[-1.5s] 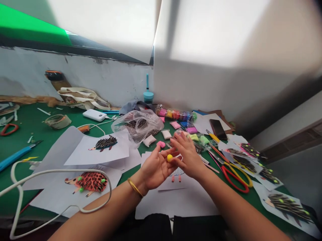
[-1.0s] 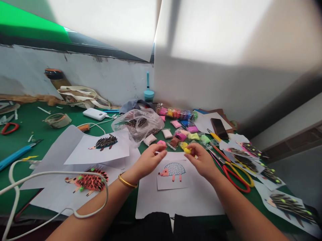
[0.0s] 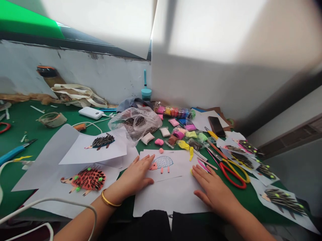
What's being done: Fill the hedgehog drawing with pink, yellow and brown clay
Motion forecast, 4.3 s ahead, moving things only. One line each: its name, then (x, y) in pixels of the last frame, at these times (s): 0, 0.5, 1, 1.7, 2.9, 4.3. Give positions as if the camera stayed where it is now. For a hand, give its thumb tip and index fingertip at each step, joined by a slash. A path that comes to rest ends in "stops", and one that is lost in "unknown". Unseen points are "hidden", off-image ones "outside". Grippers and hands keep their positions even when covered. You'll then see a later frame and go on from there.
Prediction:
yellow clay lump: (192, 172) (195, 177) (205, 169) (193, 163) (173, 168) (172, 167)
small paper with hedgehog outline drawing: (165, 168) (165, 167) (165, 167) (172, 173) stops
left hand: (150, 179)/(155, 157) (151, 179)/(155, 157) (151, 179)/(156, 156) (165, 181)/(169, 159) (169, 187)/(173, 165) (169, 184)/(170, 159)
right hand: (193, 191)/(188, 171) (201, 187)/(195, 178) (204, 171)/(201, 164) (193, 166)/(193, 161) (181, 172)/(172, 163) (181, 173)/(173, 166)

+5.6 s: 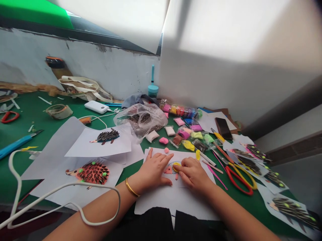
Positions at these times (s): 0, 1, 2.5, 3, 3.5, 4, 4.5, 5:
right hand: (181, 172)/(173, 168) (181, 168)/(173, 165) (179, 175)/(171, 171) (185, 172)/(175, 167) (184, 175)/(176, 171) (191, 174)/(181, 167) (187, 173)/(180, 166) (184, 172)/(177, 165)

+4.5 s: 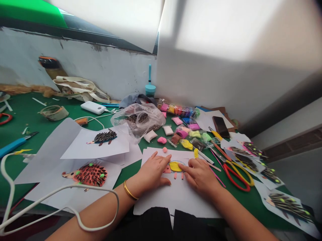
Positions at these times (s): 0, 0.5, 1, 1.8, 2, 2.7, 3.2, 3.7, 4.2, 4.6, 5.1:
right hand: (186, 172)/(179, 166) (183, 171)/(176, 164) (182, 170)/(175, 164) (183, 165)/(176, 160) (184, 167)/(176, 161) (186, 168)/(179, 163) (188, 168)/(181, 164) (190, 171)/(183, 167) (190, 171)/(183, 170) (191, 169)/(183, 166) (189, 172)/(181, 167)

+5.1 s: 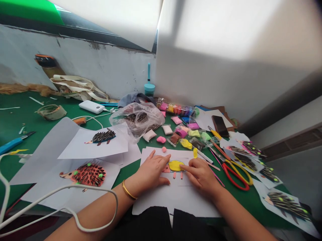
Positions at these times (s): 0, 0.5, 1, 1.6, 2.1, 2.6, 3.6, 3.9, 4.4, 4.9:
right hand: (188, 171)/(180, 166) (188, 173)/(180, 170) (191, 171)/(184, 170) (191, 170)/(184, 167) (185, 168)/(178, 163) (183, 167)/(176, 162) (177, 167)/(171, 164) (176, 166)/(170, 164) (174, 168)/(168, 167) (175, 164)/(169, 163)

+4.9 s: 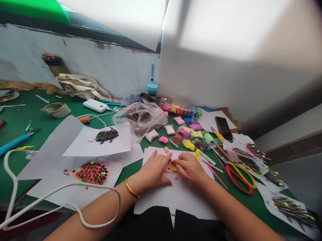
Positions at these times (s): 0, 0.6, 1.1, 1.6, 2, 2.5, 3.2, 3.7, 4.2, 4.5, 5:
right hand: (178, 165)/(172, 163) (175, 168)/(170, 168) (175, 168)/(170, 167) (179, 163)/(174, 162) (179, 168)/(172, 167) (177, 169)/(170, 166) (176, 169)/(169, 167) (178, 168)/(170, 167) (179, 172)/(173, 170) (179, 175)/(173, 172) (180, 176)/(172, 173)

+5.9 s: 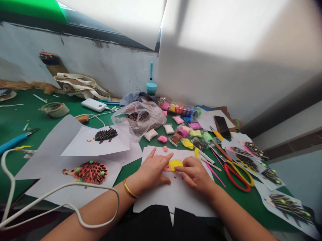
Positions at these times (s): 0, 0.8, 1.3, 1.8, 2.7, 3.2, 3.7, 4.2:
right hand: (183, 173)/(174, 171) (185, 173)/(177, 172) (187, 173)/(179, 171) (188, 173)/(181, 172) (193, 172)/(185, 168) (193, 171)/(186, 169) (191, 169)/(184, 164) (189, 168)/(182, 163)

